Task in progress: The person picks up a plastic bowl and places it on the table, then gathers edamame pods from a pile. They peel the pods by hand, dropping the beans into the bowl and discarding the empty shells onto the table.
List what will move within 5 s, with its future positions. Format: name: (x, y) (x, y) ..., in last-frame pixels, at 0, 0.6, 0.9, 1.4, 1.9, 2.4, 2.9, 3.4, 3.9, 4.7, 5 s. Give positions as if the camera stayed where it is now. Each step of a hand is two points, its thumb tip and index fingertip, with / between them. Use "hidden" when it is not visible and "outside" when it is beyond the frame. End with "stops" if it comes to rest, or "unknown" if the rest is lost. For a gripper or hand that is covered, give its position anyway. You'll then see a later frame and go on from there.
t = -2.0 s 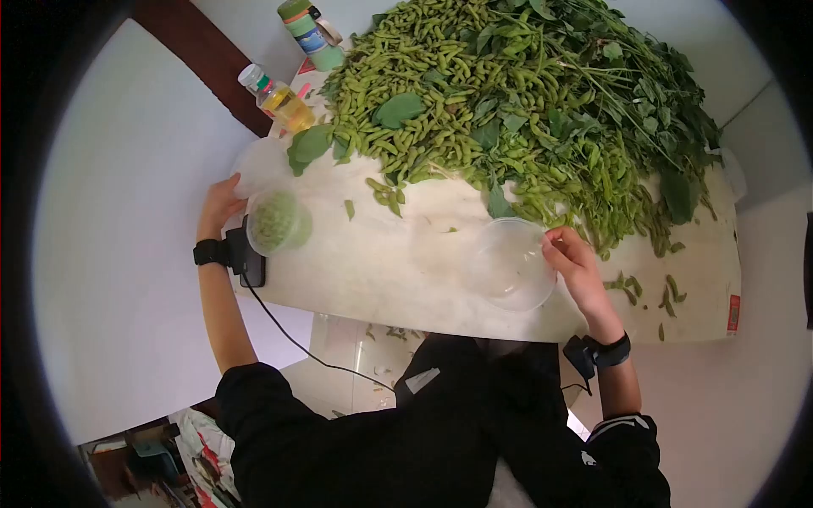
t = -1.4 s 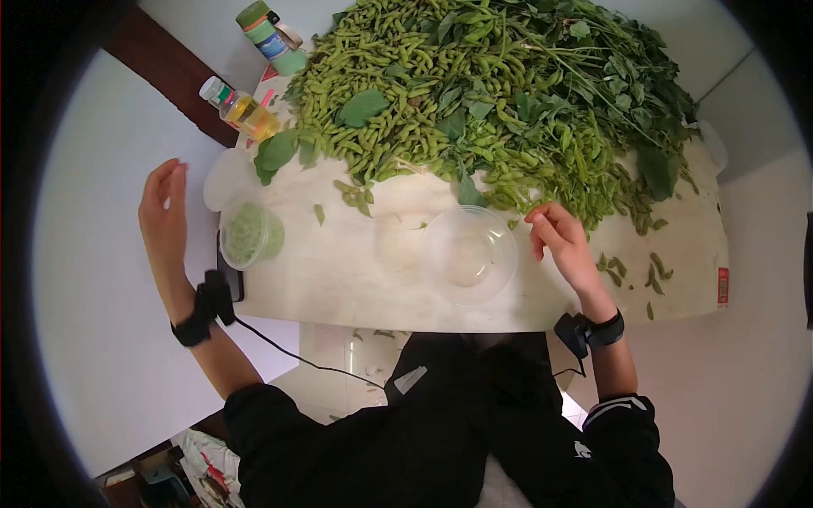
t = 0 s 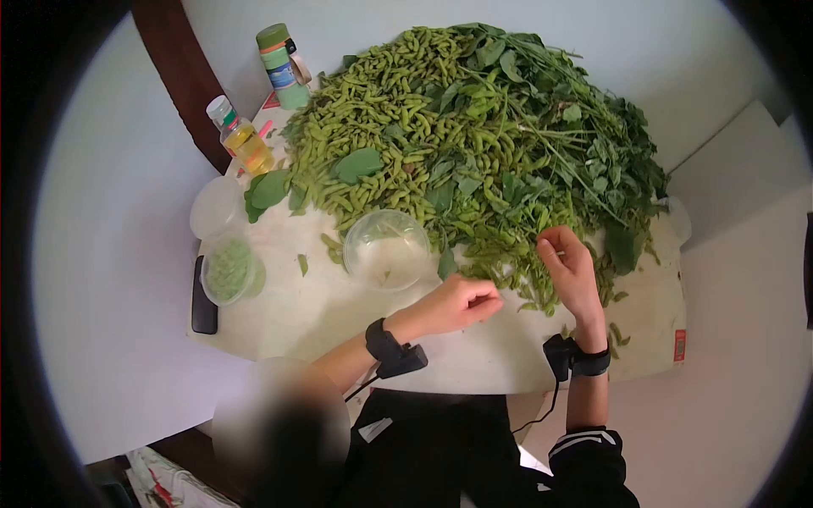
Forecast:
handful of edamame pods: hidden hidden (484, 127) (493, 132) (498, 202) (466, 271) (476, 305) (475, 292) stops
heap of empty edamame shells: (521, 260) (521, 260) (521, 260) (521, 260) (521, 260) (521, 260) (545, 247) (561, 242) (561, 249) stops
small bunch of dark edamame shells: (617, 338) (617, 338) (617, 338) (617, 338) (617, 338) (617, 338) (617, 338) (617, 338) (617, 338) (617, 338) (595, 339)
left hand: (497, 308)/(491, 308) (477, 287)/(475, 296) (478, 294)/(474, 298) (476, 293)/(472, 297) (472, 276)/(478, 287) (466, 263)/(473, 265) (480, 310)/(485, 313) (482, 297)/(475, 302) (481, 291)/(478, 296) (479, 290)/(481, 292) (484, 297)/(482, 298)
right hand: (542, 244)/(541, 240) (487, 147)/(485, 124) (476, 143)/(488, 124) (485, 138)/(494, 125) (498, 213)/(509, 216) (470, 299)/(473, 271) (491, 253)/(468, 256) (531, 222)/(516, 231) (580, 348)/(555, 361) (615, 301)/(597, 290) (580, 375)/(617, 332)

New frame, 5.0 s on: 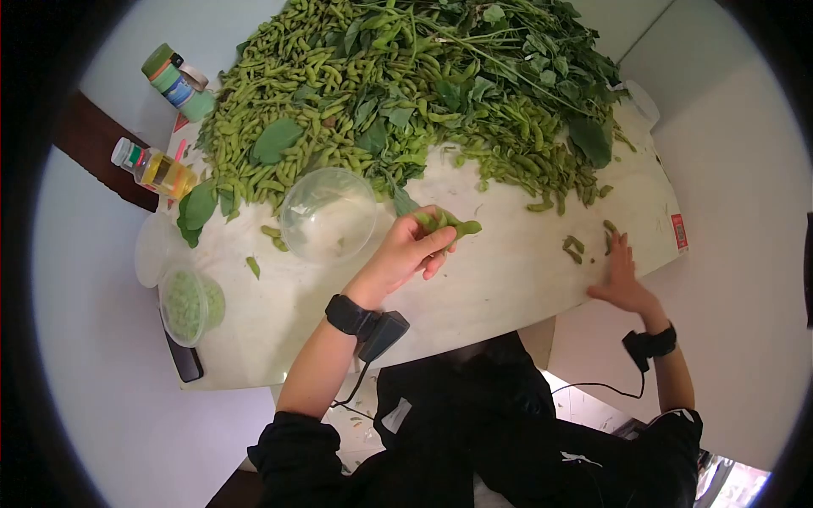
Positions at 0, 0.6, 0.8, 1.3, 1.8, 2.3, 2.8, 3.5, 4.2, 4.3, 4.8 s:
handful of edamame pods: (443, 224) (439, 220) (440, 221) (437, 220) (449, 251) (459, 270) stops
small bunch of dark edamame shells: (593, 244) (575, 202) stops
left hand: (452, 229)/(452, 232) (446, 225)/(445, 231) (449, 227)/(447, 233) (446, 224)/(446, 225) (460, 252)/(455, 249) (462, 263)/(461, 252) (458, 257)/(463, 245) (458, 255)/(462, 246) (448, 240)/(455, 236) (448, 241)/(453, 238) (451, 237)/(451, 231)
right hand: (589, 286)/(614, 230) (585, 187)/(595, 165) (598, 188)/(596, 172) (599, 181)/(603, 173) (623, 161)/(617, 165) (587, 193)/(591, 189) (622, 169)/(625, 168) (624, 184)/(627, 185) (615, 232)/(624, 228) (617, 231)/(625, 228) (508, 188)/(511, 180)

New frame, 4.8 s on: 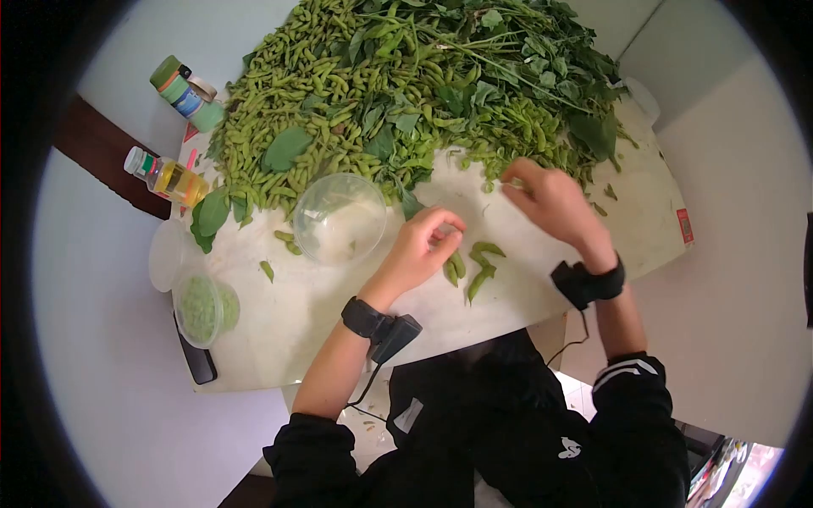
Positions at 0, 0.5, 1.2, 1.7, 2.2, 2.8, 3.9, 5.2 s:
plump green edamame pod: hidden hidden (442, 202) (442, 201) (450, 213) (458, 221) (446, 200) (454, 215)
left hand: (458, 237)/(458, 231) (438, 210)/(447, 205) (445, 212)/(453, 210) (444, 209)/(451, 209) (446, 222)/(448, 211) (457, 228)/(454, 215) (434, 202)/(450, 212) (446, 227)/(439, 221)
right hand: (512, 187)/(514, 179) (436, 202)/(415, 191) (536, 138)/(516, 143) (482, 169)/(480, 171) (465, 205)/(475, 221) (461, 200)/(475, 230) (476, 178)/(465, 166) (469, 218)/(471, 228)

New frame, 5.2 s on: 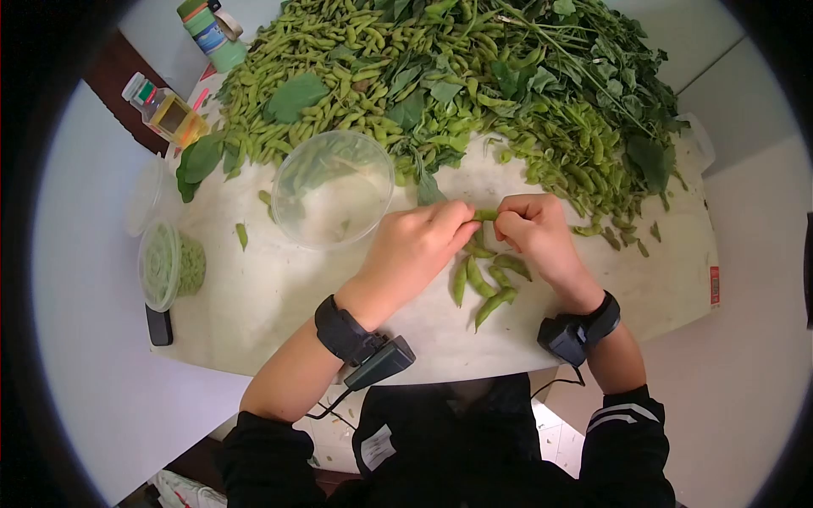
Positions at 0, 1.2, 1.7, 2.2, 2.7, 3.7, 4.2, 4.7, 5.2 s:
plump green edamame pod: (484, 215) (494, 223) (474, 240) (469, 246) (495, 205) (470, 208) (480, 211) (479, 205) (482, 192)
left hand: (470, 227)/(463, 218) (482, 220)/(480, 236) (480, 223)/(474, 238) (479, 214)/(477, 245) (481, 209)/(485, 222) (478, 216)/(478, 211) (489, 232)/(479, 208) (471, 219)/(482, 196) (478, 216)/(469, 208)
right hand: (502, 222)/(501, 236) (505, 226)/(504, 244) (489, 209)/(486, 242) (493, 227)/(506, 251) (506, 202)/(509, 225) (488, 222)/(490, 210) (490, 224)/(491, 225) (489, 218)/(494, 212) (490, 209)/(488, 209)

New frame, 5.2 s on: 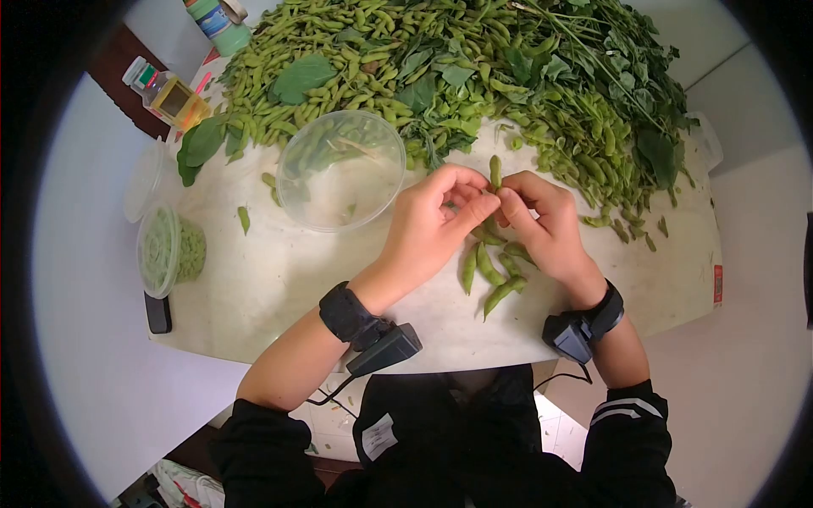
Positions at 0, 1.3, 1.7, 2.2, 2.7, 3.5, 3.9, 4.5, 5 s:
plump green edamame pod: (495, 178) (476, 192) (472, 186) (478, 198) (481, 192) (487, 190) (481, 185) (478, 195) (481, 198)
left hand: (492, 202)/(482, 193) (491, 199)/(482, 208) (485, 192)/(486, 195) (482, 186)/(479, 200) (486, 197)/(490, 177) (500, 215)/(485, 215) (489, 207)/(484, 218) (484, 214)/(475, 225) (485, 216)/(477, 227)
right hand: (503, 195)/(500, 195) (492, 216)/(496, 218) (496, 204)/(491, 215) (501, 225)/(488, 223) (489, 214)/(495, 202) (495, 214)/(507, 212) (504, 209)/(491, 167) (498, 219)/(483, 181) (495, 221)/(486, 186)

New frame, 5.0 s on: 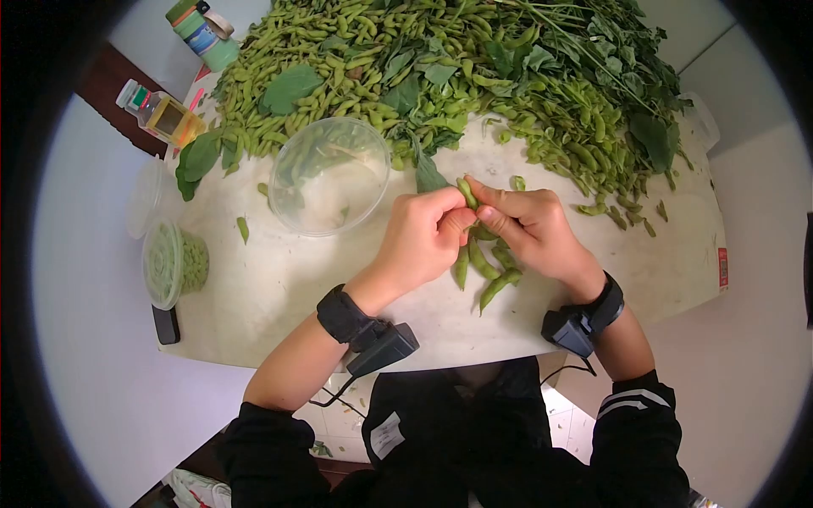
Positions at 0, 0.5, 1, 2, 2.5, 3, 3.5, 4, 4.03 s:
plump green edamame pod: (467, 193) (483, 199) (499, 222) (489, 204) (491, 198) (496, 204) (490, 196) stops
left hand: (473, 211)/(465, 222) (483, 220)/(471, 228) (495, 226)/(487, 244) (484, 214)/(481, 227) (478, 199)/(480, 222) (484, 208)/(479, 229) (475, 193)/(476, 221) (476, 199)/(476, 218) (476, 200)/(477, 218)
right hand: (481, 215)/(471, 181) (482, 196)/(499, 207) (497, 180)/(505, 212) (489, 195)/(499, 210) (500, 186)/(501, 215) (491, 191)/(491, 219) (497, 197)/(487, 219) (491, 188)/(482, 216) (490, 188)/(482, 216)

